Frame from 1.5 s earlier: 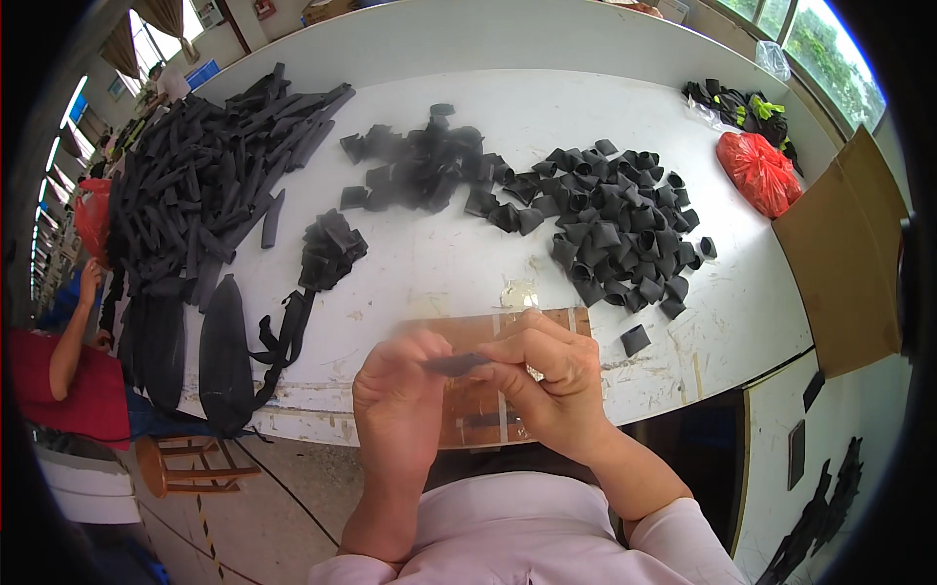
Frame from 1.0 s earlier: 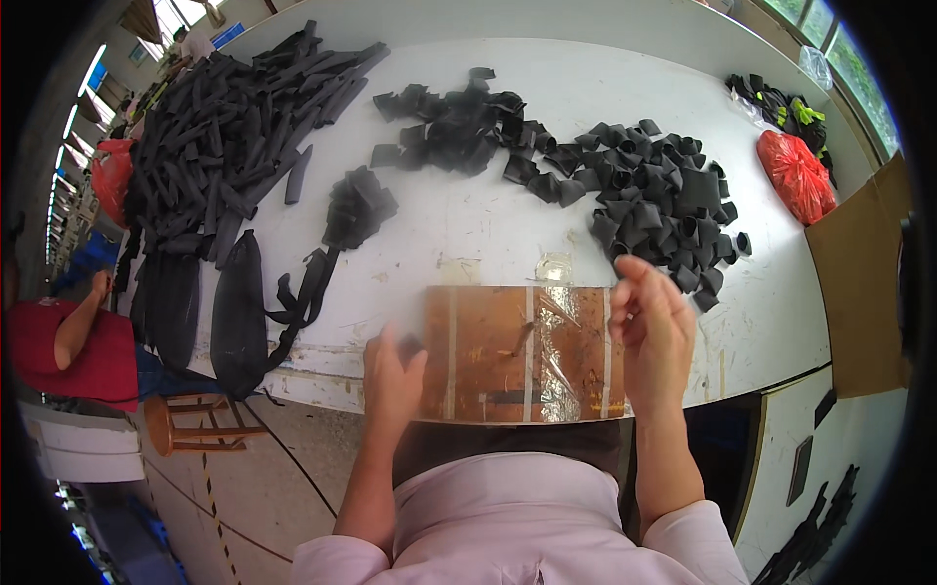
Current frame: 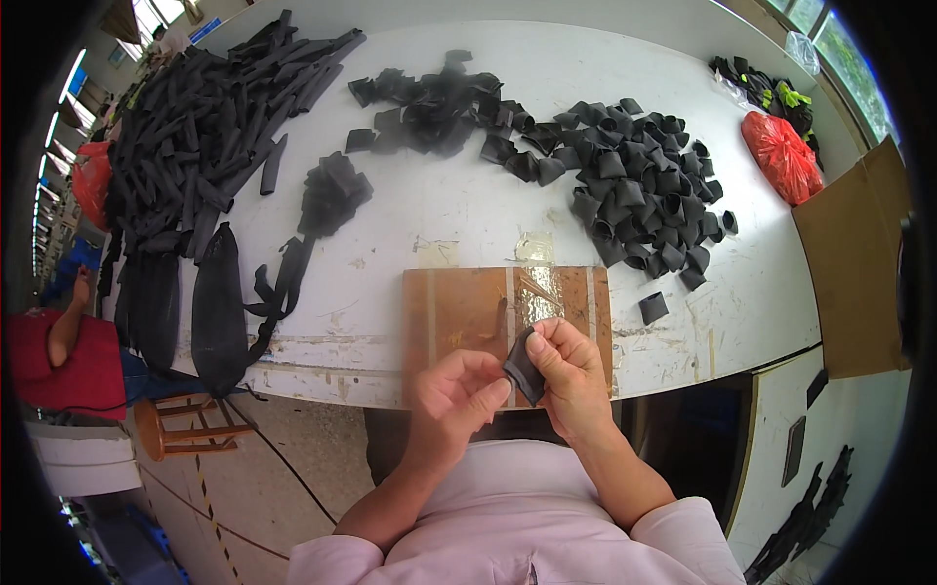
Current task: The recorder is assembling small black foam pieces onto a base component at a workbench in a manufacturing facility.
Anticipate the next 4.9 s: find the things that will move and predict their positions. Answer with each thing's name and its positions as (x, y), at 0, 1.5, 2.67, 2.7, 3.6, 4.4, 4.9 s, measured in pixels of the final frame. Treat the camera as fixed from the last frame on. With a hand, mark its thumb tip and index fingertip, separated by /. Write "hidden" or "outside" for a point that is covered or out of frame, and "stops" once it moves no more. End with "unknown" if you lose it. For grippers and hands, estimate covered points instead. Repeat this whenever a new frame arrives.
small black fabric sleeve: (524, 366) (501, 342) (489, 354) (488, 352) (498, 321) (475, 316) (663, 191)
left hand: (501, 383)/(502, 369) (482, 365)/(467, 341) (476, 364)/(475, 358) (470, 361)/(468, 354) (471, 306)/(479, 285) (430, 314)/(439, 308) (413, 246)/(412, 244)
right hand: (536, 332)/(530, 339) (495, 367)/(499, 353) (498, 362)/(503, 348) (497, 359)/(501, 346) (508, 281)/(506, 321) (505, 330)/(514, 311) (675, 206)/(646, 207)

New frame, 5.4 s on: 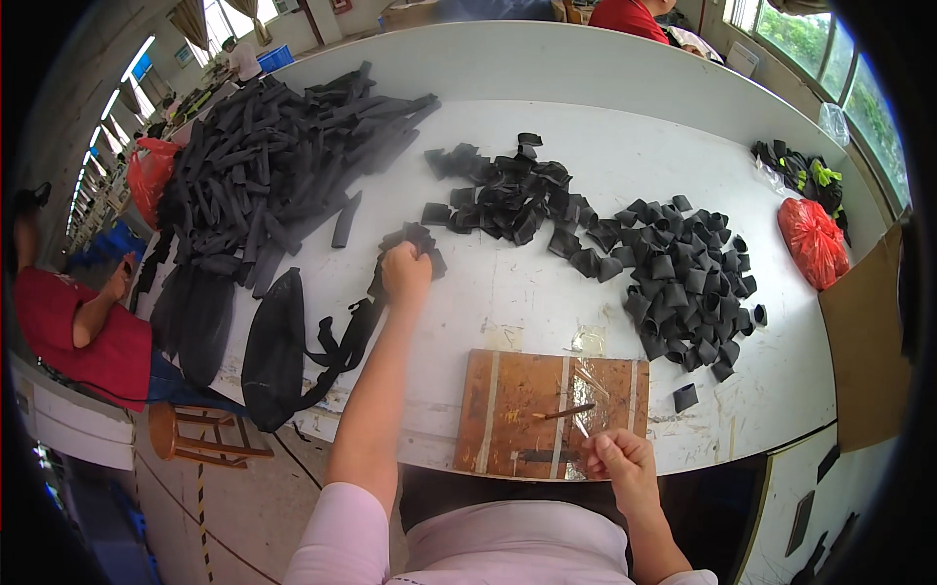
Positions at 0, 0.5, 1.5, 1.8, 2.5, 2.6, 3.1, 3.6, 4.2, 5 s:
small black fabric sleeve: hidden (542, 454) (548, 422) (552, 443) (569, 404) (585, 401) (558, 396) (575, 394) hidden hidden
left hand: (424, 255)/(410, 260) (518, 464)/(518, 442) (530, 435)/(532, 428) (545, 449)/(545, 433) (564, 390)/(555, 352) (571, 399)/(574, 364) (521, 394)/(527, 388) (531, 376)/(533, 369) (433, 254)/(430, 256) (549, 451)/(553, 445)
right hand: (608, 433)/(593, 443) (555, 427)/(546, 435) (559, 439)/(564, 429) (571, 442)/(567, 443) (578, 382)/(575, 390) (592, 399)/(597, 379) (589, 409)/(596, 392) (602, 413)/(608, 407) (604, 442)/(594, 454) (574, 445)/(566, 435)

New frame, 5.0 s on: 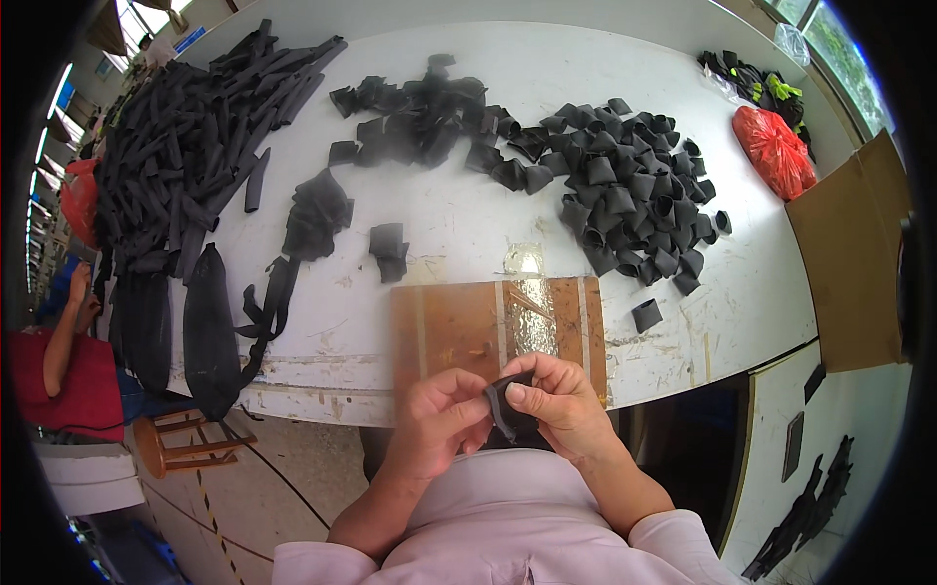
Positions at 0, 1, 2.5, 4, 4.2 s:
small black fabric sleeve: (511, 405) (491, 392) (486, 342) hidden hidden
left hand: (483, 401)/(487, 393) (457, 384)/(457, 381) (429, 325)/(430, 321) (454, 370)/(456, 354) (465, 372)/(465, 367)
right hand: (509, 392)/(501, 380) (517, 376)/(515, 398) (514, 348)/(523, 341) (489, 398)/(482, 391) (483, 387)/(490, 382)

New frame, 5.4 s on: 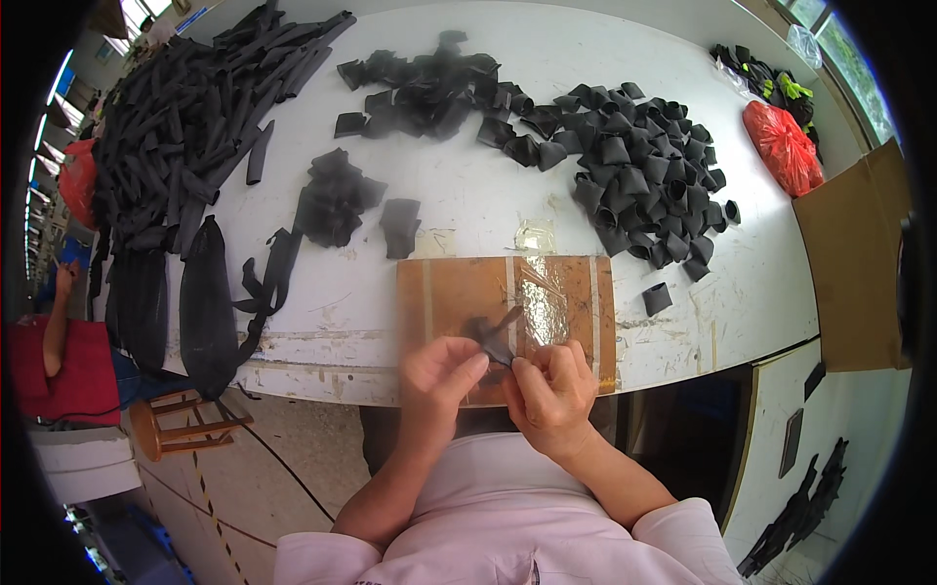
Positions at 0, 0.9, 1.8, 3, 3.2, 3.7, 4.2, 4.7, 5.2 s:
small black fabric sleeve: (498, 350) (500, 352) (497, 324) (504, 312) (498, 317) (498, 313) hidden hidden hidden
small black fabric sleeve: (477, 328) (477, 328) (477, 328) (477, 328) (477, 328) (477, 328) (501, 361) (525, 372) (503, 345)
left hand: (482, 355)/(482, 355) (484, 358)/(478, 340) (475, 306)/(453, 250) (501, 315)/(496, 298) (490, 313)/(484, 302) (445, 312)/(439, 294) (490, 365)/(484, 359) (500, 376)/(503, 367) (500, 369)/(499, 368)
right hand: (519, 374)/(520, 365) (517, 358)/(514, 342) (511, 288)/(512, 302) (523, 343)/(535, 306) (515, 335)/(529, 307) (526, 316)/(537, 299) (501, 370)/(516, 353) (527, 357)/(510, 367) (512, 369)/(516, 361)

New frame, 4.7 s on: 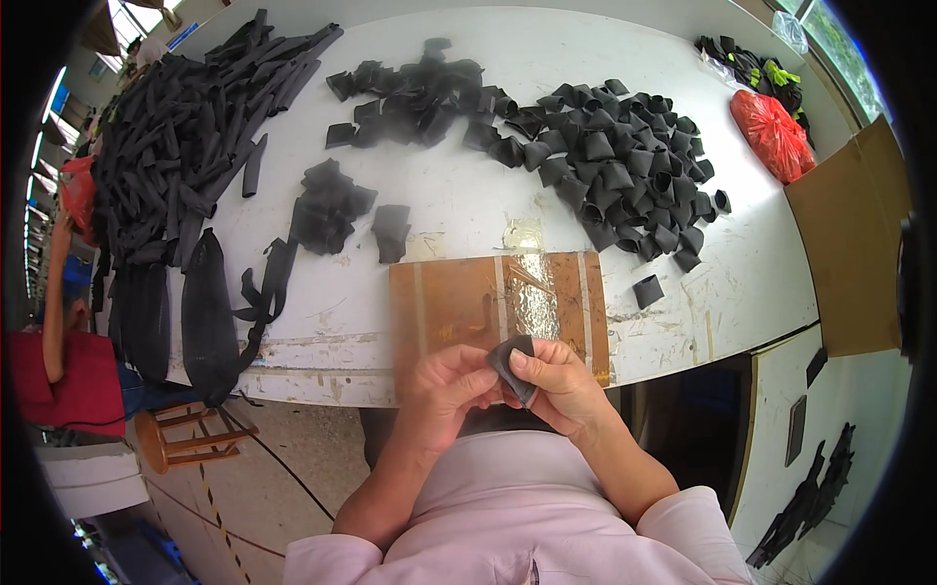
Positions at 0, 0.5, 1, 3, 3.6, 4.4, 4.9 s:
small black fabric sleeve: (514, 367) (491, 342) (488, 339) (514, 307) (463, 311) hidden hidden
small black fabric sleeve: (391, 222) (391, 222) (391, 222) (391, 222) (391, 222) (391, 222) (475, 351)
left hand: (490, 373)/(493, 364) (491, 366)/(490, 365) (492, 358)/(491, 357) (487, 303)/(490, 287) (416, 311)/(438, 302) (378, 227)/(372, 233) (438, 353)/(445, 340)
right hand: (515, 352)/(500, 362) (502, 365)/(505, 358) (507, 358)/(508, 355) (489, 324)/(499, 298) (484, 325)/(487, 303) (497, 375)/(496, 377) (485, 371)/(497, 367)

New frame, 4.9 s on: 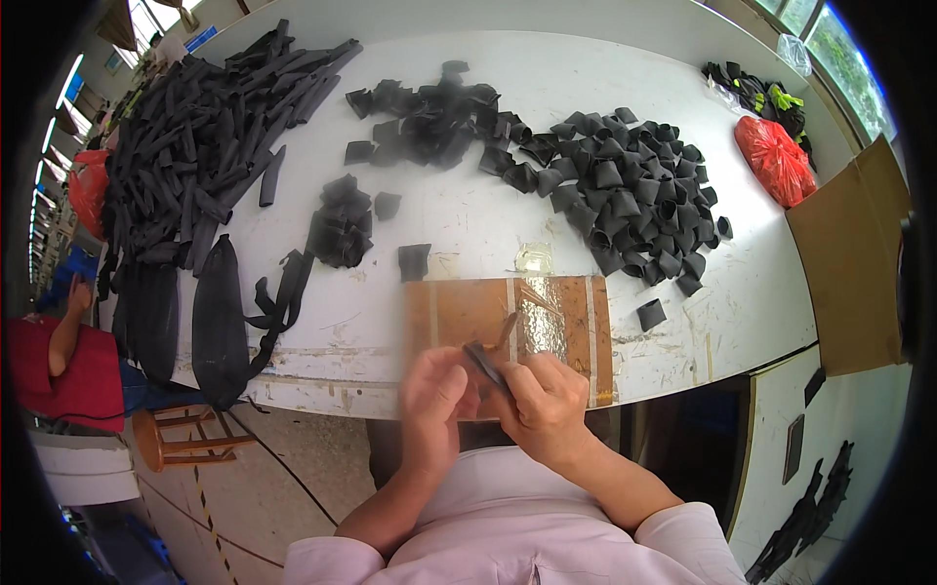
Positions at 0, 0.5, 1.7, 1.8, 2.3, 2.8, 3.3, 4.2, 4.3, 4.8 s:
small black fabric sleeve: (488, 367) (493, 372) (481, 318) (479, 325) (497, 322) (469, 326) (495, 315) hidden hidden hidden
small black fabric sleeve: (413, 262) (413, 262) (413, 262) (413, 262) (413, 262) (413, 262) (413, 262) (466, 388) (475, 384) (524, 373)
left hand: (455, 367)/(460, 356) (489, 383)/(486, 379) (441, 296)/(461, 271) (447, 299)/(469, 277) (509, 328)/(502, 279) (426, 323)/(438, 319) (483, 317)/(484, 315) (478, 401)/(463, 367) (495, 400)/(479, 366) (504, 396)/(503, 376)
right hand: (497, 386)/(510, 383) (492, 399)/(507, 371) (509, 272)/(509, 316) (507, 281)/(508, 323) (520, 313)/(523, 298) (514, 339)/(525, 314) (524, 330)/(540, 323) (496, 381)/(490, 381) (498, 375)/(491, 371) (538, 348)/(527, 366)

